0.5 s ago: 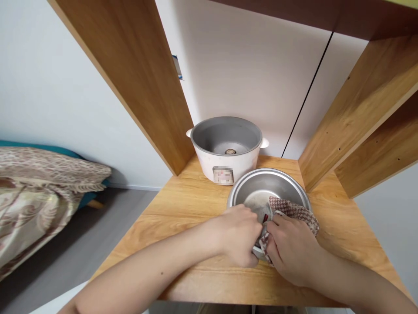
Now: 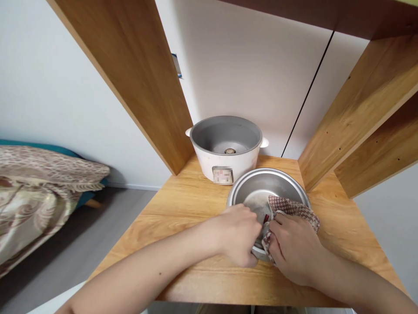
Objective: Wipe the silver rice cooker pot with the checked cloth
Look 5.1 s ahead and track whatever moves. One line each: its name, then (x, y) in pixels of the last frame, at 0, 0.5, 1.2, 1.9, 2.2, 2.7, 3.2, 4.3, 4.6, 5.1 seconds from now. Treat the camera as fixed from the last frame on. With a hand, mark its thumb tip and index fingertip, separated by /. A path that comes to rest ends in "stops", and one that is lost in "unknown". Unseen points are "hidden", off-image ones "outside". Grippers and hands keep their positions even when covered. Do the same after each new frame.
left hand: (252, 259)/(246, 245) (253, 259)/(246, 244) (258, 260)/(250, 250) (258, 259)/(250, 249) (258, 258)/(250, 250) (257, 259)/(249, 245) (260, 257)/(253, 248) (255, 258)/(250, 246) (259, 260)/(252, 247) (261, 257)/(253, 247)

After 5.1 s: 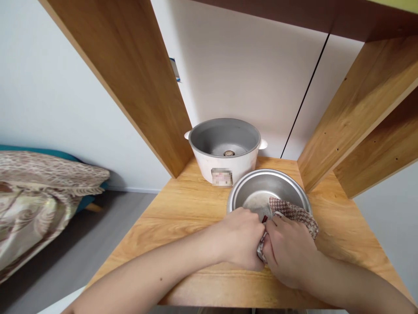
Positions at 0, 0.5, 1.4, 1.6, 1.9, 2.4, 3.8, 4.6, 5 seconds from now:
left hand: (261, 259)/(253, 249) (254, 257)/(247, 245) (255, 255)/(248, 247) (255, 256)/(248, 247) (256, 255)/(248, 246) (256, 256)/(249, 246) (255, 252)/(247, 246) (250, 254)/(245, 244) (252, 254)/(245, 246)

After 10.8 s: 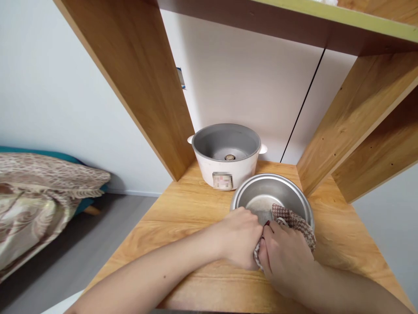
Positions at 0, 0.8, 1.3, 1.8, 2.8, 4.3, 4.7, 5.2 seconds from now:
left hand: (258, 252)/(248, 249) (257, 252)/(247, 250) (257, 253)/(247, 249) (250, 254)/(243, 243) (248, 253)/(242, 243) (247, 254)/(242, 243) (247, 257)/(241, 244) (249, 257)/(243, 245)

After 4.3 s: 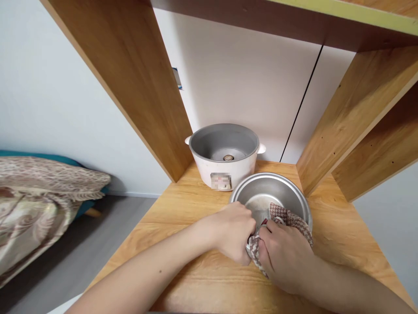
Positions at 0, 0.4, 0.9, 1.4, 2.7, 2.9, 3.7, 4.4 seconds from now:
right hand: (261, 241)/(261, 245) (264, 243)/(266, 248) (261, 241)/(262, 246) (258, 242)/(260, 245) (254, 245)/(260, 244) (253, 247)/(260, 246) (256, 246)/(261, 246) (258, 243)/(261, 247)

